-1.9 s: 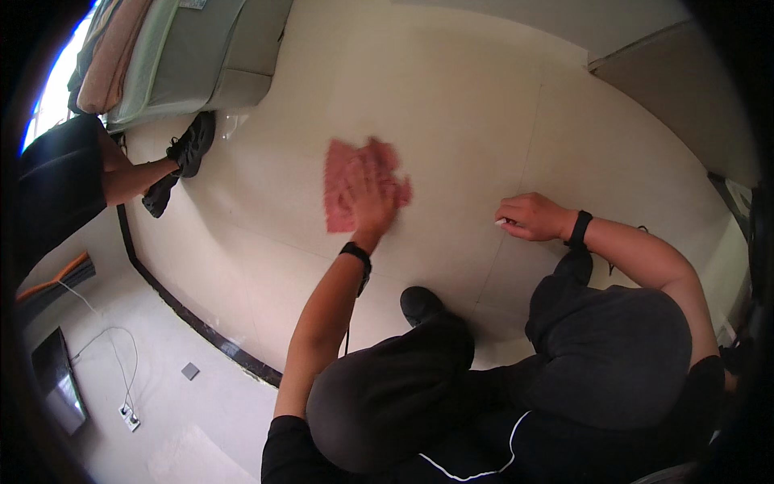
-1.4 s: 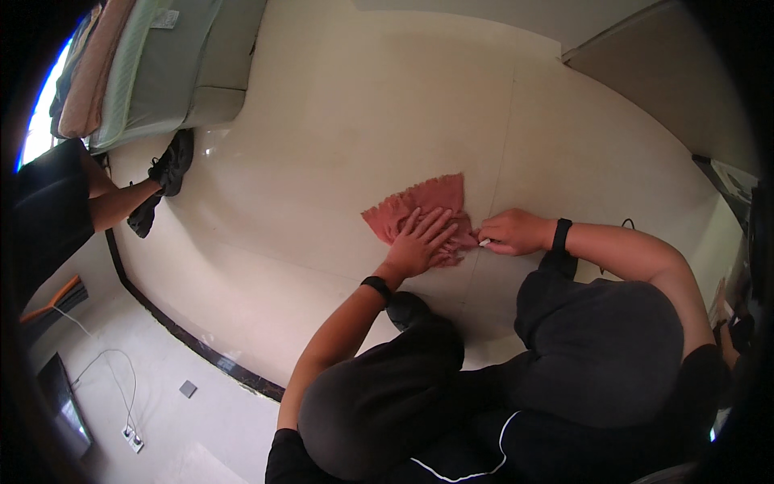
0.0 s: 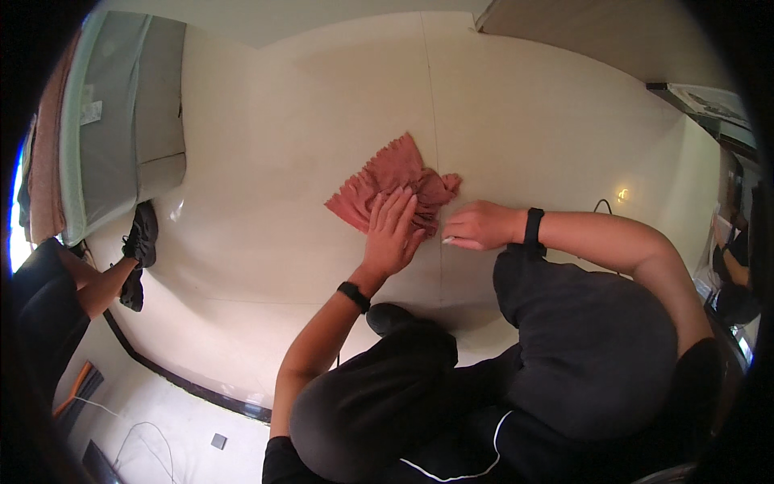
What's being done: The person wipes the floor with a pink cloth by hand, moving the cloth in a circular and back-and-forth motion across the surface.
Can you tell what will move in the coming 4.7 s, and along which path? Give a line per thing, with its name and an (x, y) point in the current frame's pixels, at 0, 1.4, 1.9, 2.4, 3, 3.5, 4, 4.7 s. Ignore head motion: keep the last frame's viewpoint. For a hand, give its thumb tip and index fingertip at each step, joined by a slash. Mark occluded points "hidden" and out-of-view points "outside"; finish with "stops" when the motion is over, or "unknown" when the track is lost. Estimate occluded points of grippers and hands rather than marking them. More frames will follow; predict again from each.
pink cloth: (389, 189) (443, 67) (539, 81) (571, 94) (446, 125) (472, 87) (518, 82) (617, 175)
small white scrap: (447, 241) (370, 245) (363, 245) hidden hidden hidden hidden hidden
left hand: (426, 232)/(417, 195) (372, 245)/(370, 240) (366, 244)/(362, 241) (325, 249)/(321, 244) (362, 230)/(358, 225) (379, 247)/(373, 242) (369, 252)/(364, 246) (370, 250)/(366, 242)
right hand: (454, 244)/(453, 236) (436, 80)/(435, 46) (538, 84)/(554, 63) (559, 78)/(581, 66) (422, 174)/(407, 140) (463, 114)/(457, 77) (513, 81)/(519, 54) (616, 168)/(634, 180)

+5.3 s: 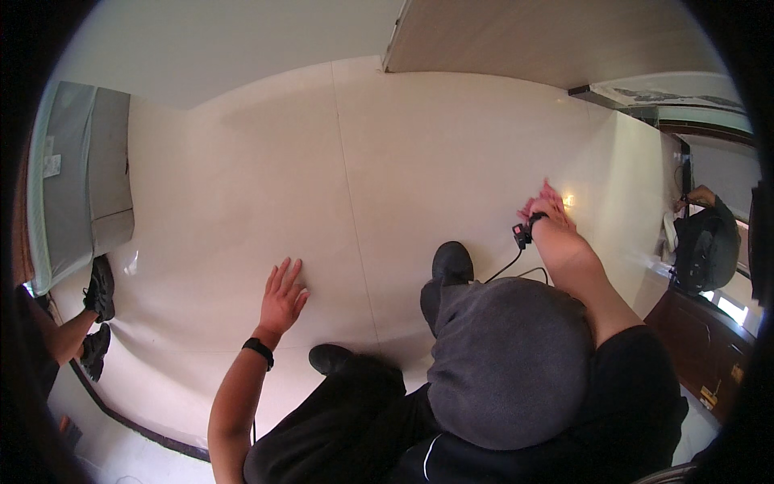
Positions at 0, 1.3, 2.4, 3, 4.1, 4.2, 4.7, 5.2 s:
pink cloth: (548, 204) (359, 115) (339, 234) (440, 97) (375, 112) (369, 120) (357, 252) (364, 292)
small white scrap: hidden hidden (326, 320) (318, 317) (313, 306) stops
right hand: (548, 196)/(567, 207) (348, 126)/(343, 93) (347, 254)/(339, 254) (429, 107)/(434, 82) (370, 117)/(365, 89) (363, 132)/(358, 102) (372, 272)/(343, 268) (375, 317)/(359, 319)

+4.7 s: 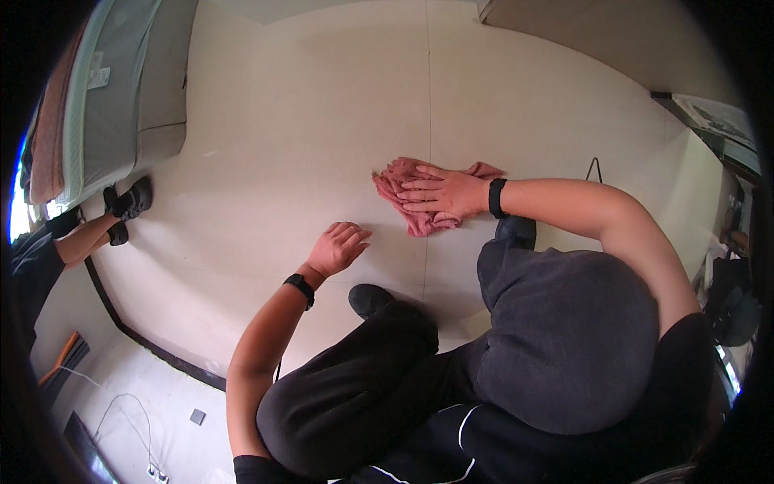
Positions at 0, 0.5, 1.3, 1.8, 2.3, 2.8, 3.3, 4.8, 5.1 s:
pink cloth: (423, 195) (421, 237) (449, 65) (477, 65) (381, 169) (439, 143) (502, 76) (544, 74) (459, 91)
small white scrap: (364, 243) (364, 246) (361, 249) (360, 246) (357, 244) (387, 259) (362, 251) (365, 236) (362, 237)
left hand: (366, 244)/(369, 233) (365, 248)/(368, 237) (364, 250)/(366, 238) (363, 247)/(362, 240) (362, 246)/(356, 240) (381, 260)/(386, 252) (367, 251)/(370, 241) (367, 240)/(369, 230) (363, 241)/(366, 229)
right hand: (434, 218)/(406, 208) (427, 265)/(409, 264) (443, 75)/(437, 46) (462, 68)/(478, 39) (388, 193)/(364, 174) (437, 161)/(418, 141) (478, 88)/(489, 64) (532, 67)/(552, 51) (437, 109)/(432, 79)

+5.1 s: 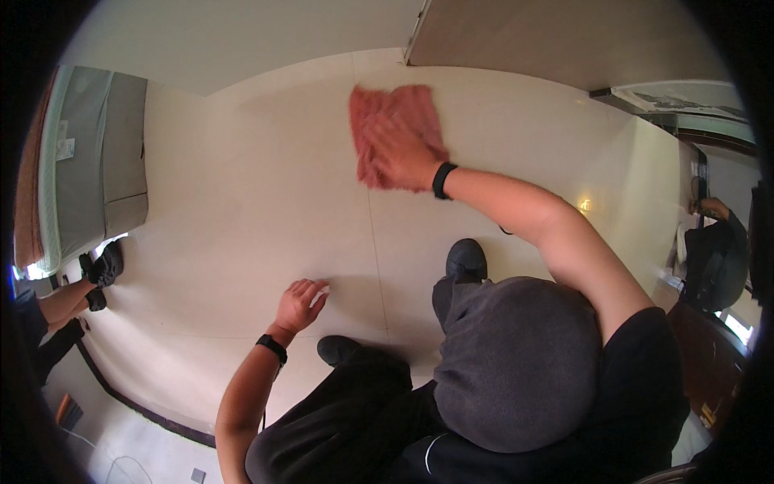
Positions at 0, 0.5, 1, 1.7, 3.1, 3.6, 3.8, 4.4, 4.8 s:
pink cloth: (395, 136) (457, 168) (492, 118) (390, 223) (394, 113) (386, 180) (375, 253) (446, 105) (547, 141)
right hand: (377, 157)/(368, 128) (464, 182)/(459, 152) (463, 113)/(479, 93) (404, 247)/(372, 231) (378, 137)/(365, 109) (374, 227)/(358, 199) (398, 288)/(364, 280) (438, 114)/(435, 87) (535, 128)/(555, 117)

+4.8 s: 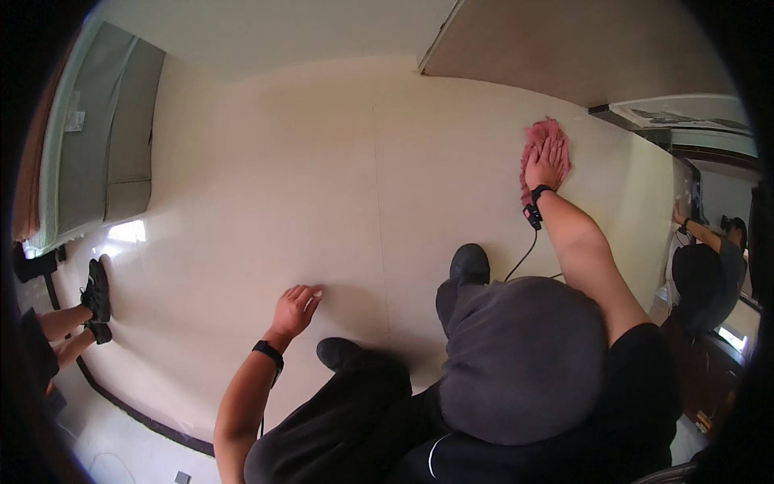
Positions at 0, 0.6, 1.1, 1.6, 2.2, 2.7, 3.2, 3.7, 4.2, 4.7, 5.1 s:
pink cloth: (544, 155) (347, 213) (346, 213) (345, 214) (213, 165) (168, 292) (213, 369) (208, 338) (311, 208) (210, 290) (214, 350)
left hand: (320, 297)/(319, 289) (323, 294)/(320, 294) (374, 253)/(375, 253) (377, 233)/(375, 197) (227, 160)/(206, 143) (170, 279)/(154, 283) (205, 358)/(202, 372) (208, 322)/(199, 333) (338, 217)/(317, 185) (228, 288)/(204, 280) (206, 333)/(199, 352)
right hand: (534, 142)/(553, 131) (355, 259)/(327, 242) (369, 265)/(350, 242) (414, 213)/(410, 211) (457, 199)/(452, 196) (435, 188)/(431, 188) (414, 198)/(409, 197) (421, 202)/(420, 203) (418, 221)/(417, 221) (380, 250)/(384, 248) (401, 236)/(404, 235)

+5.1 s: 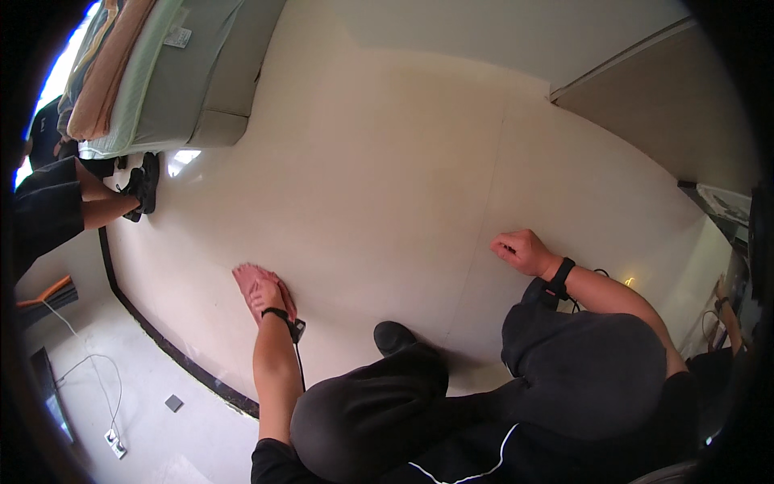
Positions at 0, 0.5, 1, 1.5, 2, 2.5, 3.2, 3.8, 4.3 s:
pink cloth: (264, 292) (422, 164) (474, 194) (296, 259) (313, 307) (324, 284) (375, 247) stops
small white scrap: hidden hidden hidden hidden (490, 252) (481, 256) (447, 253) (439, 280) (402, 264)
left hand: (261, 274)/(247, 288) (439, 184)/(429, 148) (469, 224)/(486, 194) (314, 261)/(286, 243) (334, 309)/(302, 296) (353, 287)/(323, 263) (422, 269)/(422, 255) (439, 281)/(441, 274) (415, 271)/(412, 265)
right hand: (494, 247)/(496, 247) (526, 236)/(528, 237) (501, 264)/(505, 265) (495, 243)/(499, 245) (483, 255)/(487, 254) (479, 262)/(481, 255) (451, 257)/(447, 254) (446, 288)/(445, 278) (453, 298)/(447, 283)

